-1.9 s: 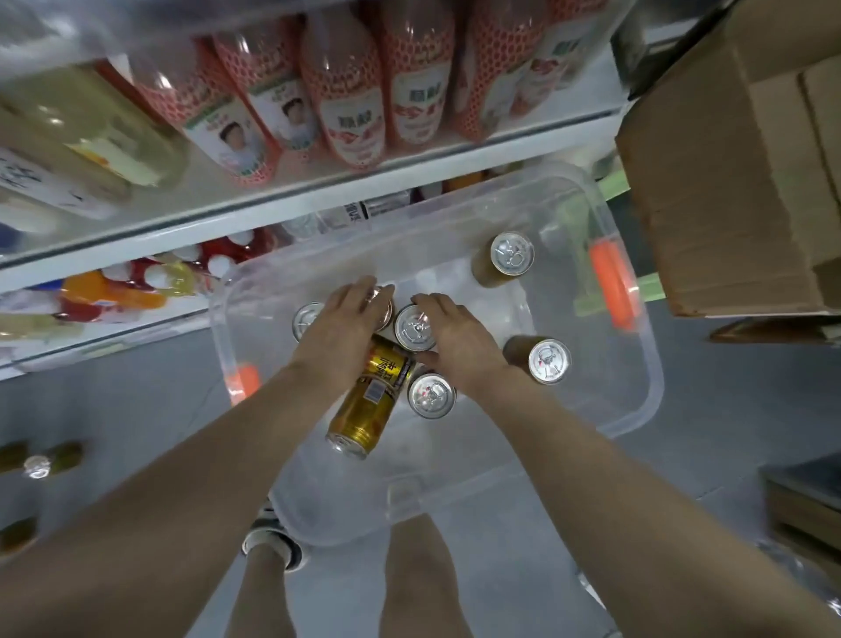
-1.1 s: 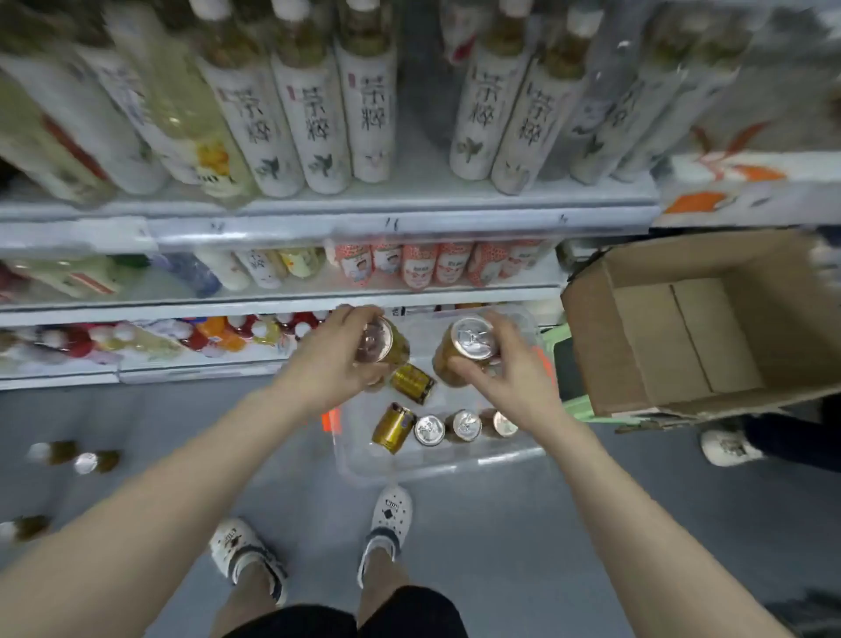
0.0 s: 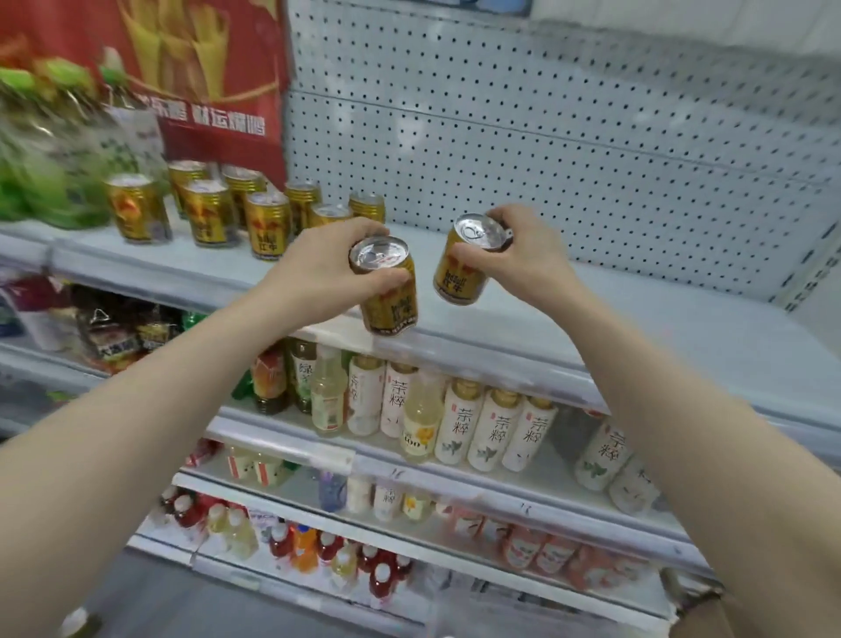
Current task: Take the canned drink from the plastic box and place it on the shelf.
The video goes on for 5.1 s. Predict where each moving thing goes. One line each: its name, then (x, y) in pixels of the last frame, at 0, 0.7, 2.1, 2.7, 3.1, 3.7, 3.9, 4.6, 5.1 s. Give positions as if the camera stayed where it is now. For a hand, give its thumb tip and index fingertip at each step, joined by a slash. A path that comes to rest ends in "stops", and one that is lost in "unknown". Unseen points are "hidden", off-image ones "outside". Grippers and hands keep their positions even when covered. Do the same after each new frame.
gold drink can: (385, 284) (381, 254) (390, 250) stops
gold drink can: (469, 258) (419, 237) (421, 230) stops
gold drink can: (420, 635) (420, 635) (420, 635) (420, 635) outside outside outside (475, 486) (437, 314)
gold drink can: outside outside outside outside outside outside outside (586, 495) (549, 306)
left hand: (406, 269)/(390, 226) (396, 241)/(388, 209) (550, 443)/(548, 412) outside outside/(466, 623) outside outside/(512, 630) (523, 522)/(498, 452) (478, 320)/(459, 260)
right hand: (456, 245)/(477, 226) (411, 222)/(421, 216) (631, 479)/(623, 430) outside outside outside outside (619, 486)/(605, 485) (556, 305)/(572, 244)

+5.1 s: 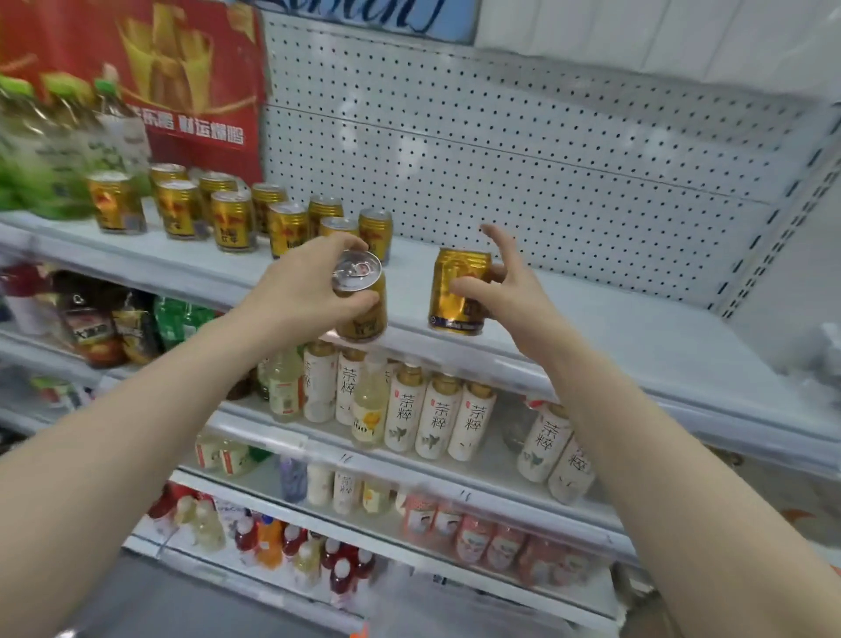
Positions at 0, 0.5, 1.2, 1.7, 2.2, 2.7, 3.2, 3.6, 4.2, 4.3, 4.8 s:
gold drink can: (360, 295) (381, 265) (397, 271) (392, 270) (393, 263) stops
gold drink can: (460, 291) (434, 262) (437, 247) stops
gold drink can: outside outside outside outside outside outside outside outside outside outside (460, 601)
gold drink can: outside outside outside outside outside outside outside outside outside outside (538, 609)
left hand: (378, 293)/(368, 243) (398, 252)/(393, 215) (410, 255)/(407, 227) (343, 237)/(353, 217) (350, 239)/(358, 212) (428, 459)/(429, 426) outside outside outside outside (474, 619)/(444, 567)
right hand: (453, 285)/(473, 235) (424, 246)/(438, 225) (438, 225)/(443, 209) (385, 250)/(392, 227) (401, 259)/(410, 229) (519, 491)/(514, 456) outside outside outside outside (534, 607)/(538, 562)

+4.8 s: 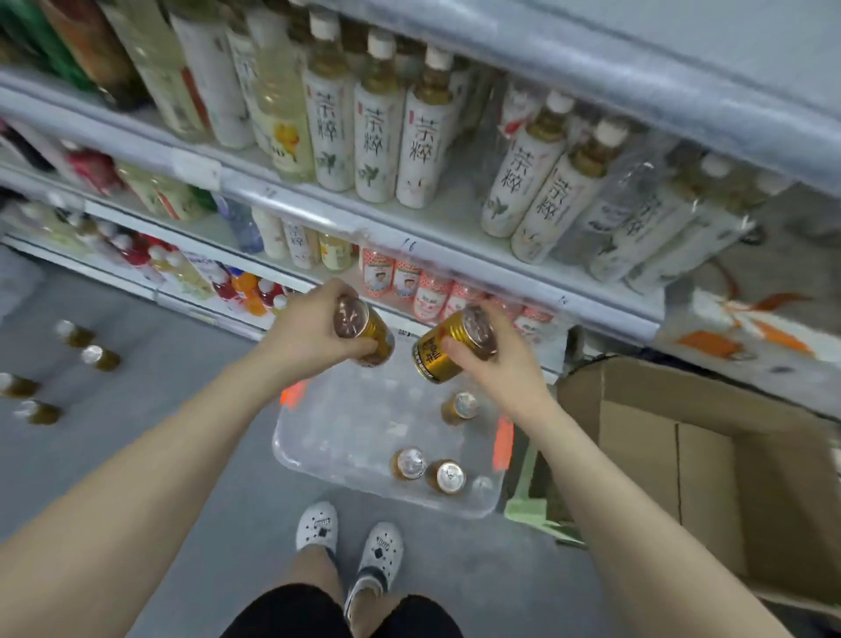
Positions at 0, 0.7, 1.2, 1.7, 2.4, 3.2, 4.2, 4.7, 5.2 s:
gold drink can: (364, 330) outside outside outside outside outside stops
gold drink can: (453, 345) outside outside outside outside stops
gold drink can: (409, 463) hidden hidden hidden hidden hidden (416, 458) (408, 446) (380, 353)
gold drink can: (445, 475) hidden hidden hidden hidden hidden (441, 462) (435, 457) (460, 365)
left hand: (378, 347)/(356, 301) outside outside outside outside outside (417, 456)/(420, 426) (407, 457)/(410, 428) (404, 369)/(378, 324)
right hand: (445, 341)/(466, 303) outside outside outside outside outside (440, 471)/(446, 444) (439, 466)/(443, 441) (451, 376)/(466, 341)

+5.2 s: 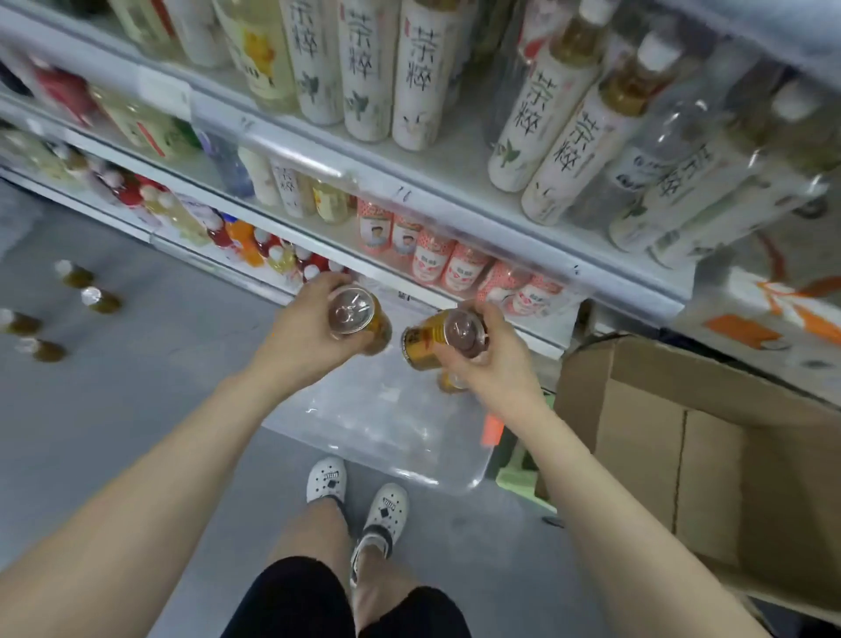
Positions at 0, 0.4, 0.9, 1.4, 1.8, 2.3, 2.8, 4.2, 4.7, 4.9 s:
gold drink can: (359, 318) (323, 108) outside outside outside outside outside hidden hidden hidden
gold drink can: (443, 338) (566, 97) outside outside outside stops
gold drink can: (451, 381) (451, 381) hidden hidden hidden hidden hidden (450, 369) (450, 368) (480, 347)
left hand: (381, 338)/(357, 285) (353, 93)/outside unknown
right hand: (434, 349)/(455, 311) outside outside outside outside outside outside (459, 395)/(465, 369) (447, 379)/(471, 353) (476, 349)/(504, 315)

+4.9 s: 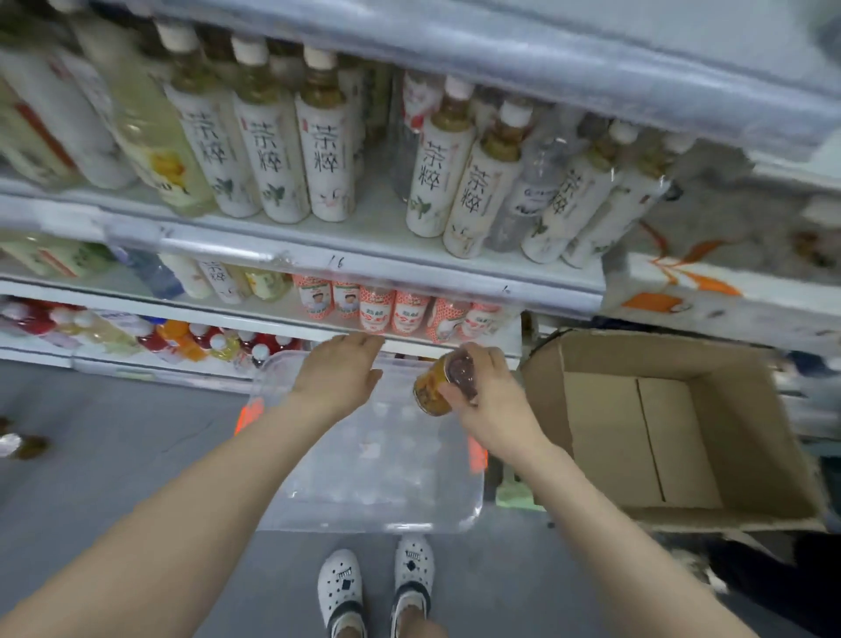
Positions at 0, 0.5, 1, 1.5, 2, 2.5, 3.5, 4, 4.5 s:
gold drink can: (445, 381) outside outside outside outside stops
left hand: (379, 368)/(382, 332) outside outside outside outside outside outside outside outside
right hand: (443, 385)/(459, 346) outside outside outside outside outside outside outside outside

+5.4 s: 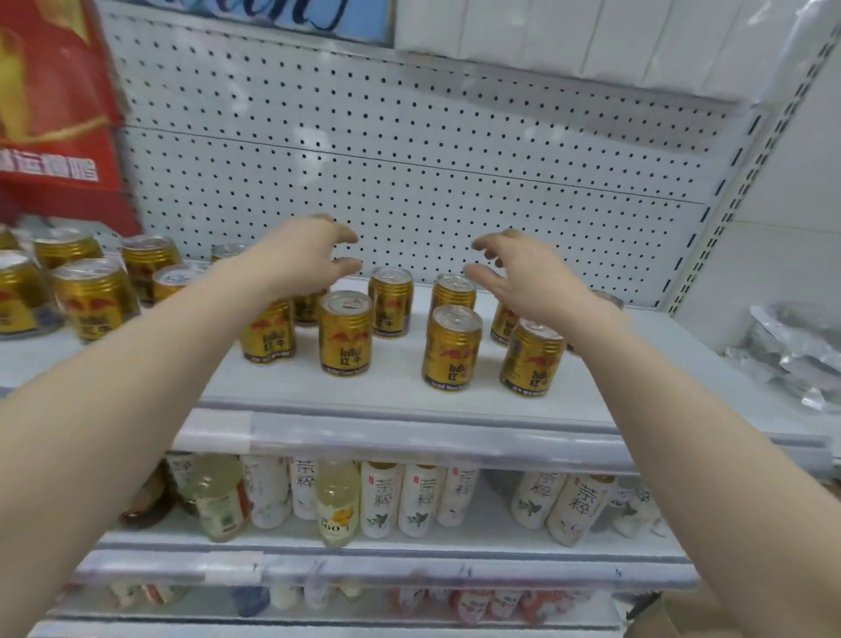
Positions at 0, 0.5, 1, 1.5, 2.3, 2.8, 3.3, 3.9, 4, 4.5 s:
gold drink can: (268, 329) (268, 329) (268, 329) (293, 328) (291, 337) (291, 337) (291, 337) (291, 337) (291, 337) hidden
gold drink can: (309, 305) (310, 286) (285, 276) stops
gold drink can: (346, 332) (346, 332) (346, 332) (361, 333) (364, 320) stops
gold drink can: (390, 301) (381, 296) (360, 287) stops
gold drink can: (180, 283) (180, 283) (180, 283) (180, 283) (180, 283) (195, 309) (194, 320) (204, 321) stops
gold drink can: (151, 263) (151, 263) (151, 263) (151, 263) (151, 263) (151, 263) (151, 263) (155, 258) (153, 259) (125, 260)
gold drink can: (230, 254) (230, 254) (230, 254) (230, 254) (230, 254) (230, 254) (230, 254) (212, 265) (209, 264) (183, 274)
left hand: (362, 259)/(357, 233) (310, 270)/(310, 246) (294, 261)/(292, 249) (292, 319)/(315, 279) (145, 268)/(158, 230) (92, 283)/(111, 256) (96, 294)/(134, 263) (156, 249)/(178, 229) (157, 250)/(180, 231) outside/(7, 195)
right hand: (464, 261)/(473, 238) (367, 276)/(385, 267) (341, 251)/(346, 253) (332, 313)/(353, 291) (246, 257)/(262, 231) (149, 281)/(182, 265) (126, 290)/(188, 277) (202, 254)/(232, 244) (200, 255)/(228, 241) (69, 222)/(97, 202)

